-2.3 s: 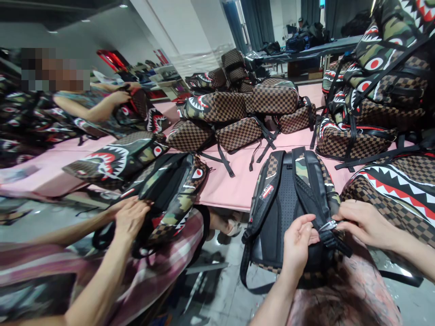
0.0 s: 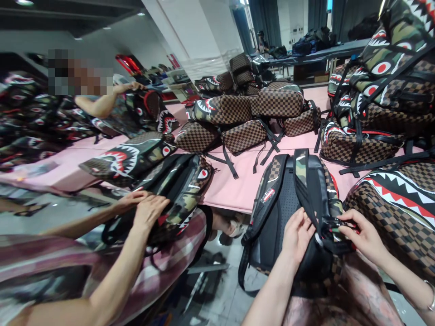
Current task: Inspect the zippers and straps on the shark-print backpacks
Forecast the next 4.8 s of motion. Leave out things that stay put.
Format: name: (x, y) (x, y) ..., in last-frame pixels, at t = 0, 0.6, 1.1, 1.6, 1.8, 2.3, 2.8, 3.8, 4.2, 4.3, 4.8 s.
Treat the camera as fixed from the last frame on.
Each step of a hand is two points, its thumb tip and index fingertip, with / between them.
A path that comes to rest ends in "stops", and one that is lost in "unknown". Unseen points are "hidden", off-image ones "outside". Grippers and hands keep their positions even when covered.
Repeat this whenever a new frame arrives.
checkered camo shark backpack: (296, 217) (293, 220) (294, 219) (287, 221) (283, 218) (281, 209) (279, 206) (277, 205) (272, 201) stops
thread snips with red handle: (343, 224) (314, 205) (319, 203) (307, 190) (280, 185) (287, 180) (294, 192) (288, 179) (281, 177) stops
left hand: (306, 213)/(306, 212) (300, 205)/(299, 204) (303, 203)/(302, 205) (266, 203)/(261, 197) (270, 202)/(270, 199) (277, 204)/(275, 197) (272, 200)/(272, 194) (265, 203)/(268, 194) (259, 201)/(266, 194) stops
right hand: (340, 226)/(339, 223) (305, 209)/(307, 209) (319, 204)/(319, 204) (302, 192)/(303, 190) (276, 191)/(279, 186) (281, 183)/(287, 187) (294, 191)/(295, 194) (284, 182)/(289, 181) (277, 182)/(281, 180) stops

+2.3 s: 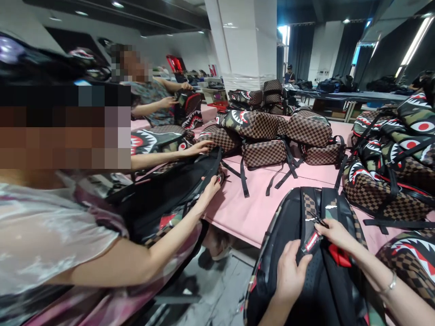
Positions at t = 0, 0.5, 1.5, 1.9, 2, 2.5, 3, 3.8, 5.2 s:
checkered camo shark backpack: (313, 263) (311, 258) (309, 256) stops
thread snips with red handle: (322, 224) (329, 242) (325, 224) (317, 219) (315, 218) (315, 217) (308, 223) (310, 216) (310, 217)
left hand: (309, 254)/(306, 243) (304, 248)/(300, 237) (297, 250)/(296, 235) (293, 249)/(297, 237) (293, 248)/(297, 237) (294, 248)/(297, 239) (297, 247)/(300, 237) (284, 229)/(290, 238) (289, 228)/(293, 238)
right hand: (314, 225)/(320, 233) (332, 243)/(328, 245) (322, 227)/(324, 225) (313, 226)/(315, 222) (312, 226)/(313, 222) (312, 224)/(313, 221) (304, 233)/(305, 228) (310, 219)/(309, 215) (309, 221)/(308, 218)

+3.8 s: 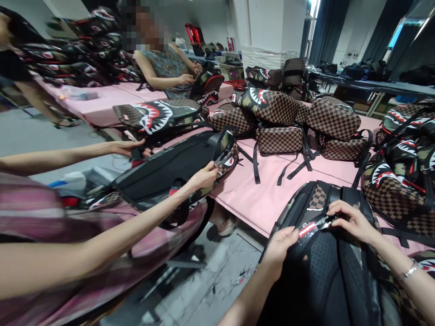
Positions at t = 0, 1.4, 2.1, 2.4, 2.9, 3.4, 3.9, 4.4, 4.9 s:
checkered camo shark backpack: (326, 258) (329, 264) (328, 269) (330, 273) (334, 275) (334, 275) (334, 279) (336, 274) (332, 272)
thread snips with red handle: (331, 218) (331, 220) (345, 239) (349, 249) (349, 253) (367, 255) (363, 220) (342, 230) (335, 228)
left hand: (301, 229)/(306, 239) (308, 230)/(310, 241) (310, 224)/(323, 241) (317, 228)/(331, 241) (322, 233)/(334, 244) (338, 249)/(329, 228) (336, 252)/(324, 229) (322, 252)/(312, 224) (315, 249)/(308, 222)
right hand: (331, 222)/(329, 217) (330, 224)/(329, 221) (344, 242)/(342, 237) (351, 253)/(348, 246) (352, 260)/(348, 253) (368, 255)/(363, 247) (355, 218)/(352, 220) (341, 233)/(341, 227) (333, 231)/(334, 229)

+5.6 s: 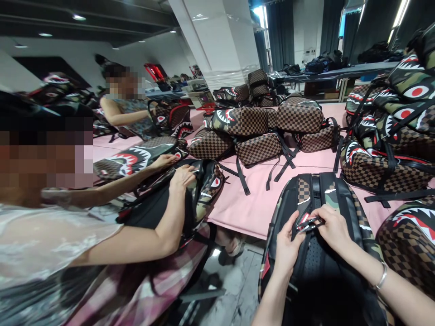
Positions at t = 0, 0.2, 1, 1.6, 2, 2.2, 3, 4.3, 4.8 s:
checkered camo shark backpack: (319, 246) (320, 248) (330, 259) (347, 265) (347, 265) (347, 264) (353, 267) (362, 270) (360, 269)
thread snips with red handle: (315, 222) (316, 218) outside (383, 309) (383, 309) (381, 303) (389, 308) (426, 323) (423, 318)
left hand: (306, 232)/(298, 212) (306, 232)/(298, 214) (359, 295)/(357, 309) (367, 289)/(360, 278) (367, 276)/(359, 276) (362, 274)/(348, 268) (379, 287)/(378, 296) (401, 303)/(395, 303) (398, 297)/(388, 301)
right hand: (318, 218)/(311, 220) (313, 219)/(313, 223) outside (382, 312)/(368, 298) (377, 302)/(366, 293) (371, 302)/(365, 298) (375, 302)/(382, 307) (421, 322)/(410, 315) (417, 316)/(407, 311)

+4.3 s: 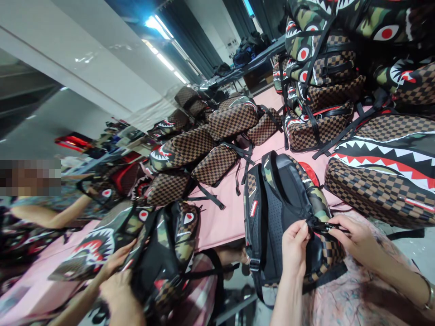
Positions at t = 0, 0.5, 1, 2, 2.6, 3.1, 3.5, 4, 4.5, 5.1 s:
thread snips with red handle: (335, 226) (334, 224) (332, 225) (340, 224) (337, 227) (332, 225) (331, 224) (331, 224) (345, 220) (337, 226)
left hand: (309, 226)/(312, 227) (308, 223)/(309, 228) (305, 217)/(302, 229) (301, 217)/(306, 227) (300, 216)/(309, 223) (300, 217)/(312, 222) (300, 217)/(314, 221) (301, 216)/(314, 220) (322, 224)/(317, 229) (318, 227)/(316, 226)
right hand: (331, 228)/(328, 227) (330, 226)/(326, 226) (332, 228)/(327, 222) (335, 226)/(331, 224) (334, 228)/(328, 223) (333, 229)/(328, 219) (334, 229)/(329, 219) (335, 229)/(329, 221) (339, 222)/(337, 219) (335, 229)/(330, 226)

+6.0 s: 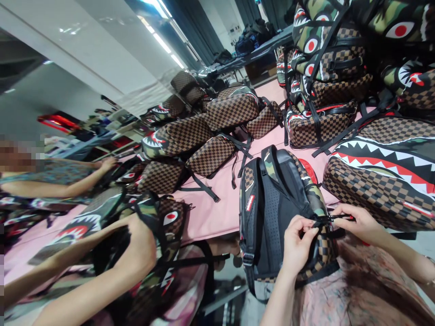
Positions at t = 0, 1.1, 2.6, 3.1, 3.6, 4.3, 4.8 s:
checkered camo shark backpack: (283, 215) (284, 214) (277, 226) (281, 235) (284, 234) (288, 234) (289, 232)
thread snips with red handle: (338, 216) (334, 209) (315, 230) (262, 230) (259, 255) (260, 260) (267, 238)
left hand: (317, 228)/(317, 229) (319, 230)/(317, 228) (236, 266)/(230, 256) (229, 268)/(238, 253) (238, 278)/(229, 270) (234, 278)/(246, 281) (248, 275)/(249, 272)
right hand: (333, 221)/(331, 224) (328, 215)/(328, 217) (313, 236)/(315, 241) (251, 241)/(254, 247) (246, 260)/(250, 265) (250, 261)/(251, 265) (260, 246)/(259, 242)

